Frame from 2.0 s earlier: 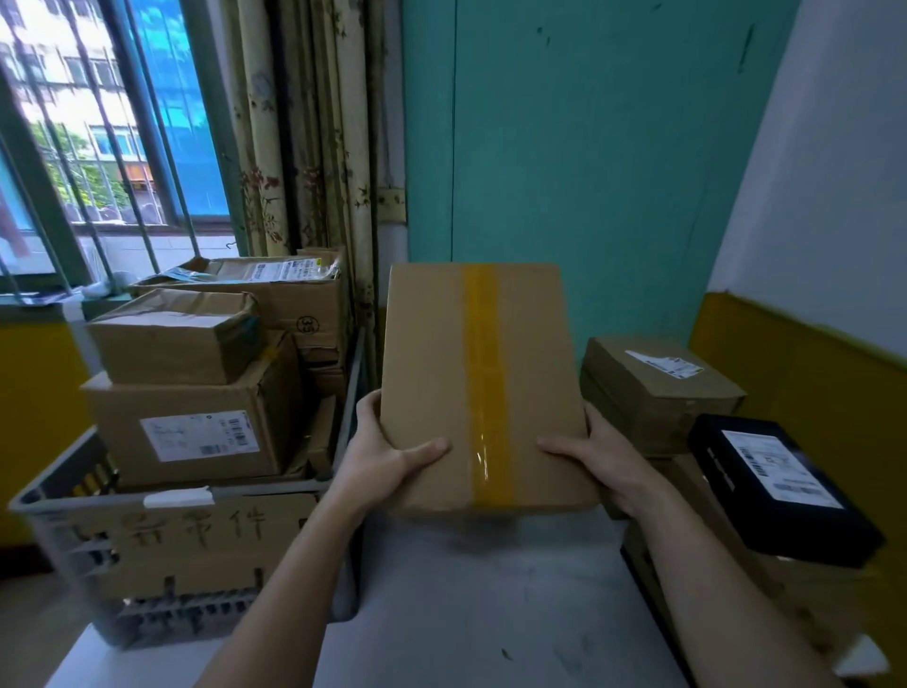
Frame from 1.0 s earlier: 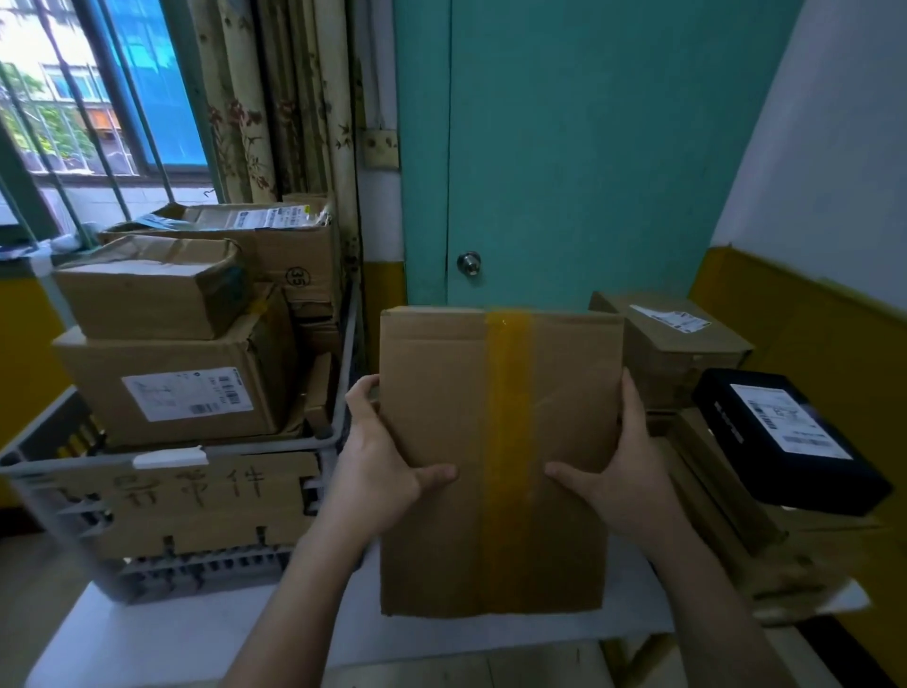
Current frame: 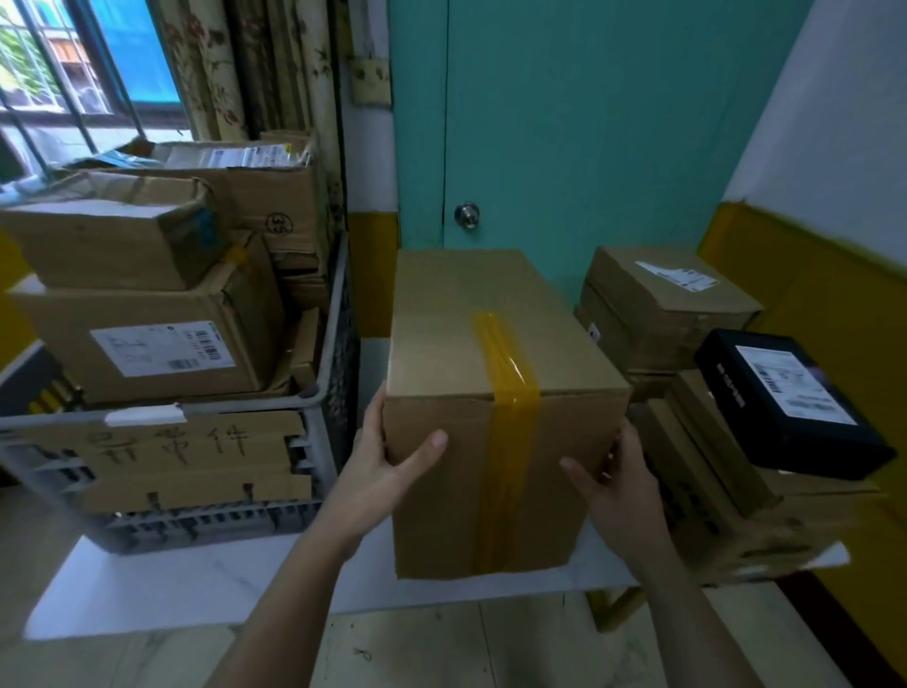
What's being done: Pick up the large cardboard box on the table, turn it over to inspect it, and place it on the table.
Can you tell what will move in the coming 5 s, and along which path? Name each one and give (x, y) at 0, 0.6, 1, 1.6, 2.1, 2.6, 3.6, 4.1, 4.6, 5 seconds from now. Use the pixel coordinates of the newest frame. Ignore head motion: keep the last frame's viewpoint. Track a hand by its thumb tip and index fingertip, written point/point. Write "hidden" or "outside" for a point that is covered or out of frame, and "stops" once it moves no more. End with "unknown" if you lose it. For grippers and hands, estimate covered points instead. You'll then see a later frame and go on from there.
large cardboard box with yellow tape: (493, 404) (490, 403) (480, 400) (472, 394) (477, 388) (489, 393) (482, 331) (483, 332) (494, 371) (494, 366)
left hand: (452, 436)/(397, 379) (462, 425)/(387, 384) (508, 440)/(442, 372) (494, 451)/(447, 375) (497, 427)/(445, 382) (467, 406)/(391, 341) (462, 454)/(389, 384) (459, 471)/(380, 373) (465, 428)/(385, 341) (436, 375)/(368, 325)
right hand: (560, 456)/(590, 409) (536, 438)/(602, 367) (501, 407)/(534, 366) (495, 443)/(517, 386) (527, 420)/(523, 389) (536, 391)/(584, 365) (529, 450)/(575, 402) (516, 478)/(571, 399) (518, 405)/(637, 322) (513, 400)/(637, 310)

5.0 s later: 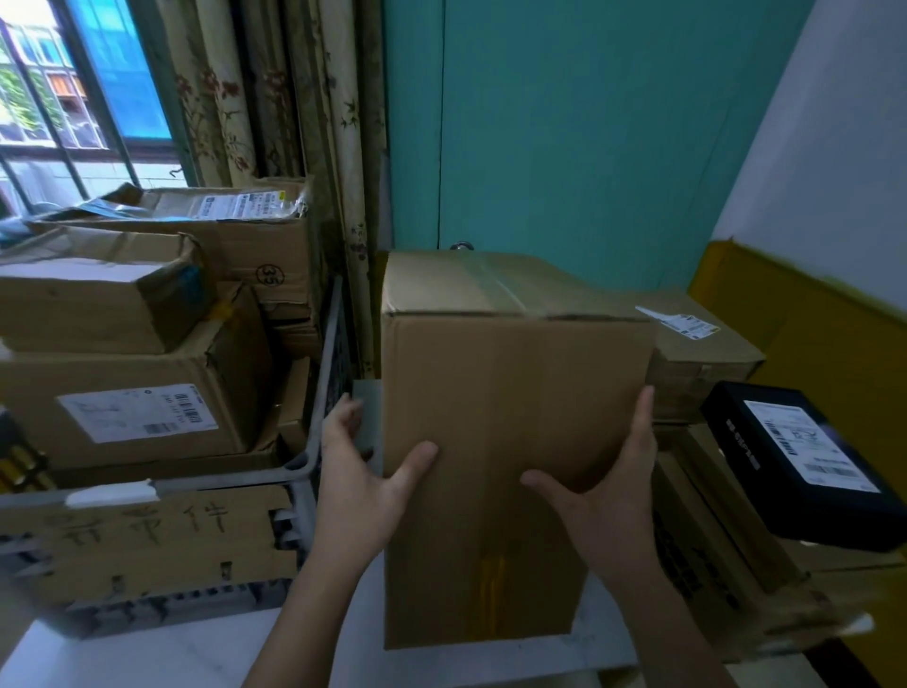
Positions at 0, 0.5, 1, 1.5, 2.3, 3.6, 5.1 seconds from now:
large cardboard box with yellow tape: (499, 440) (506, 440) (499, 424) (497, 423) (497, 339) (518, 455) (509, 456)
left hand: (437, 451)/(363, 390) (451, 429)/(377, 319) (450, 457)/(403, 381) (410, 368)/(389, 339) (429, 464)/(383, 371) (486, 489)/(370, 387) (456, 455)/(420, 448)
right hand: (519, 474)/(652, 383) (517, 453)/(604, 337) (527, 469)/(582, 394) (580, 372)/(604, 352) (573, 443)/(596, 380) (554, 509)/(674, 416) (602, 457)/(589, 467)

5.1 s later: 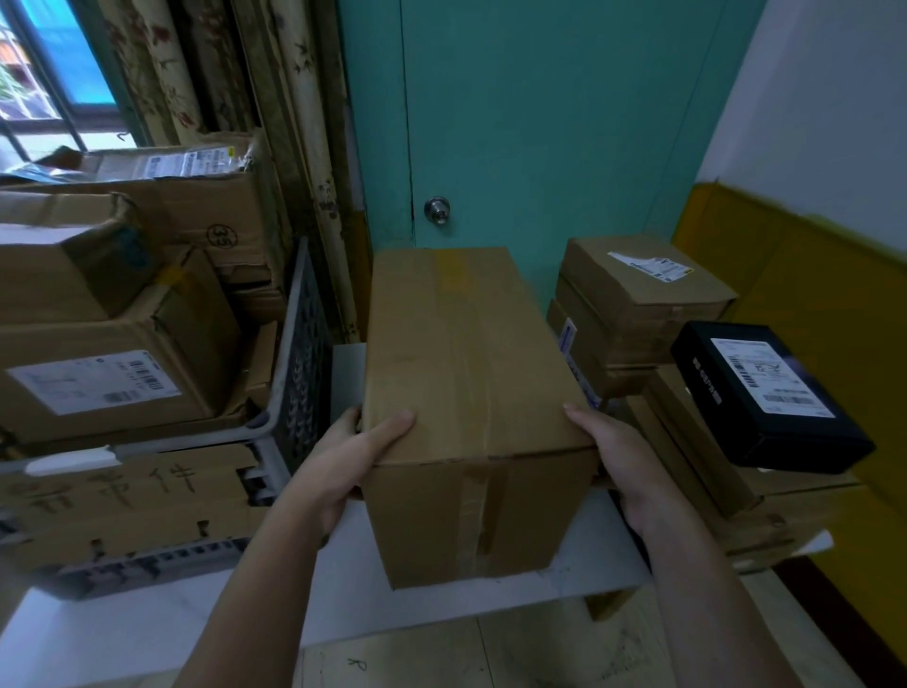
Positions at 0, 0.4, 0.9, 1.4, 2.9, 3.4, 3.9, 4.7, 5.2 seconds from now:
large cardboard box with yellow tape: (471, 404) (462, 363) (449, 331) (461, 390) (445, 377) (468, 382) (457, 370) (458, 358) (460, 353)
left hand: (414, 405)/(384, 401) (402, 426)/(369, 392) (402, 481)/(350, 392) (401, 421)/(353, 379) (340, 346)/(323, 350) (355, 344)/(301, 330) (489, 475)/(327, 334) (377, 373)/(302, 336) (401, 425)/(325, 398)
right hand: (561, 399)/(551, 411) (559, 415)/(545, 405) (536, 471)/(534, 434) (504, 458)/(537, 411) (525, 428)/(616, 326) (506, 453)/(537, 352) (493, 384)/(489, 322) (541, 344)/(590, 320) (526, 411)/(574, 384)

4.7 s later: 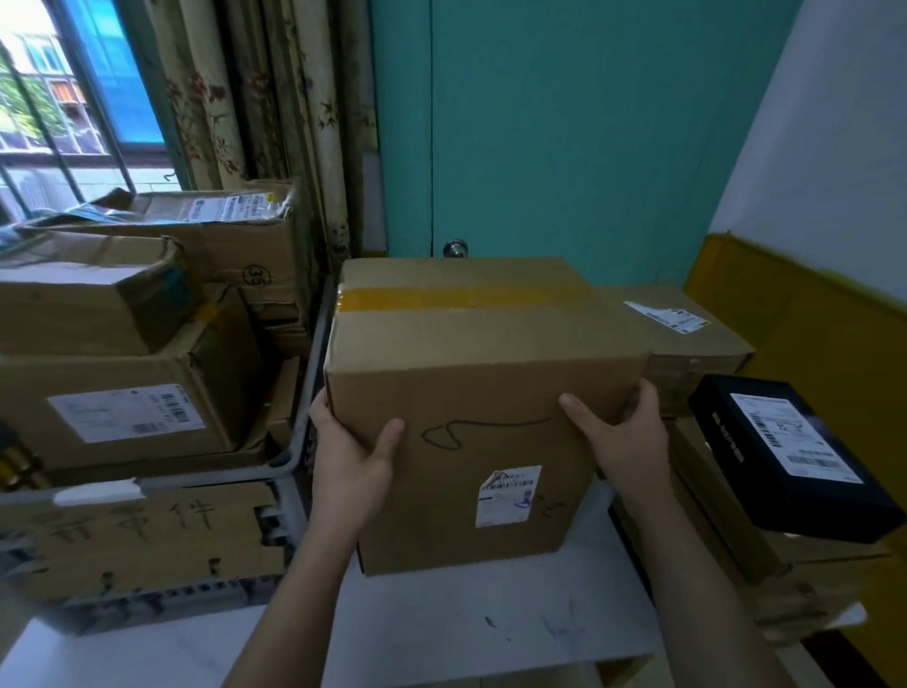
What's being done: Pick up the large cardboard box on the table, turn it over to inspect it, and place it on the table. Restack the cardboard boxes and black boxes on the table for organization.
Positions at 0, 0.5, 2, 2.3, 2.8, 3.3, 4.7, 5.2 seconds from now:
large cardboard box with yellow tape: (479, 404) (479, 398) (481, 462) (482, 455) (448, 421) (447, 419) (442, 433) (442, 433)
left hand: (399, 417)/(328, 376) (418, 469)/(344, 437) (439, 418)/(376, 387) (503, 512)/(429, 442) (459, 487)/(404, 416) (445, 476)/(402, 415) (729, 473)/(694, 514) (730, 433)/(690, 486)
right hand: (562, 395)/(609, 372) (543, 459)/(592, 433) (546, 431)/(558, 398) (554, 477)/(582, 429) (507, 431)/(533, 398) (503, 428)/(530, 396) unknown

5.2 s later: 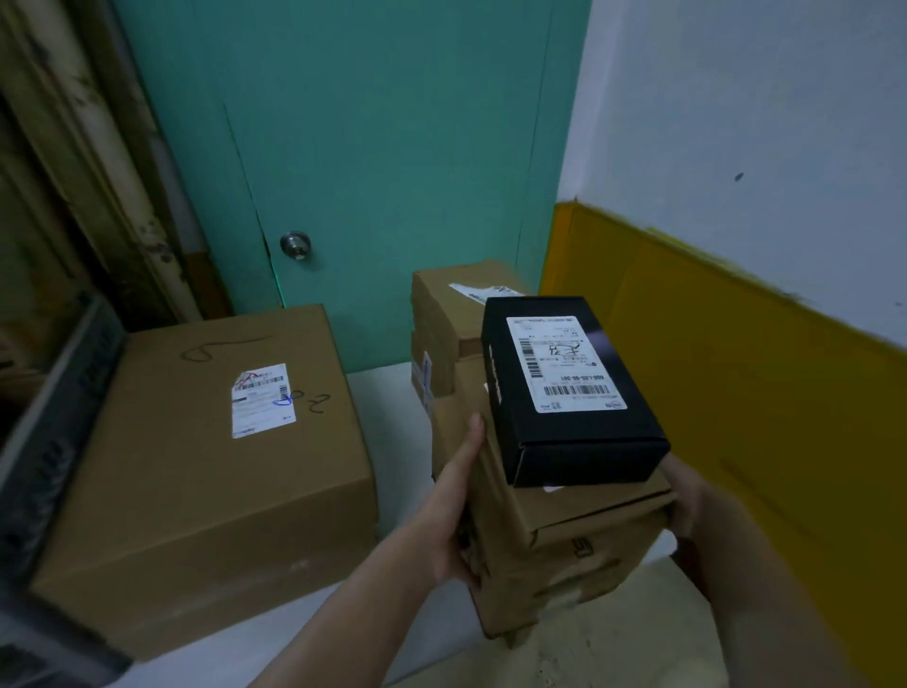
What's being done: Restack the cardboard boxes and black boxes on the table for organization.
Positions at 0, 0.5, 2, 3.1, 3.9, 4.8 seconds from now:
large cardboard box with yellow tape: (220, 461) (220, 461) (247, 485) (233, 467) stops
stack of two cardboard boxes and a black box: (556, 471) (420, 329) (168, 298) stops
small cardboard box with torn white label: (461, 312) (461, 312) (461, 312) (489, 318) (496, 393) (403, 543)
left hand: (487, 424)/(482, 476) (278, 246)/(320, 338) (185, 486)/(106, 459) (474, 320)/(446, 313) (462, 398)/(425, 379) (340, 500)/(318, 493)

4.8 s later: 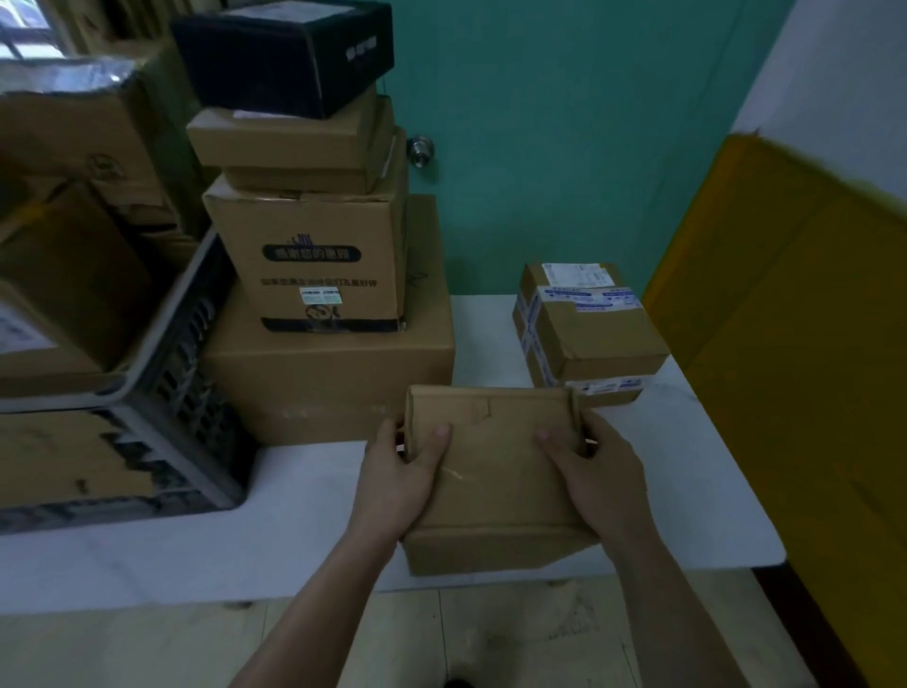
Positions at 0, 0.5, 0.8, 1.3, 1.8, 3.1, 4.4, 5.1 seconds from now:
small cardboard box with torn white label: (493, 475) (491, 473) (490, 474) (470, 487) (423, 484) (436, 486) (460, 482) (474, 491)
left hand: (444, 419)/(420, 407) (433, 407)/(410, 401) (416, 417)/(407, 405) (438, 519)/(391, 468) (301, 468)/(340, 470) (355, 485)/(326, 467) (395, 488)/(350, 448) (405, 483)/(373, 459)
right hand: (541, 425)/(571, 402) (540, 409)/(550, 397) (558, 427)/(544, 410) (537, 453)/(523, 442) (483, 512)/(496, 428) (528, 461)/(529, 444) (506, 526)/(557, 425) (556, 479)/(568, 437)

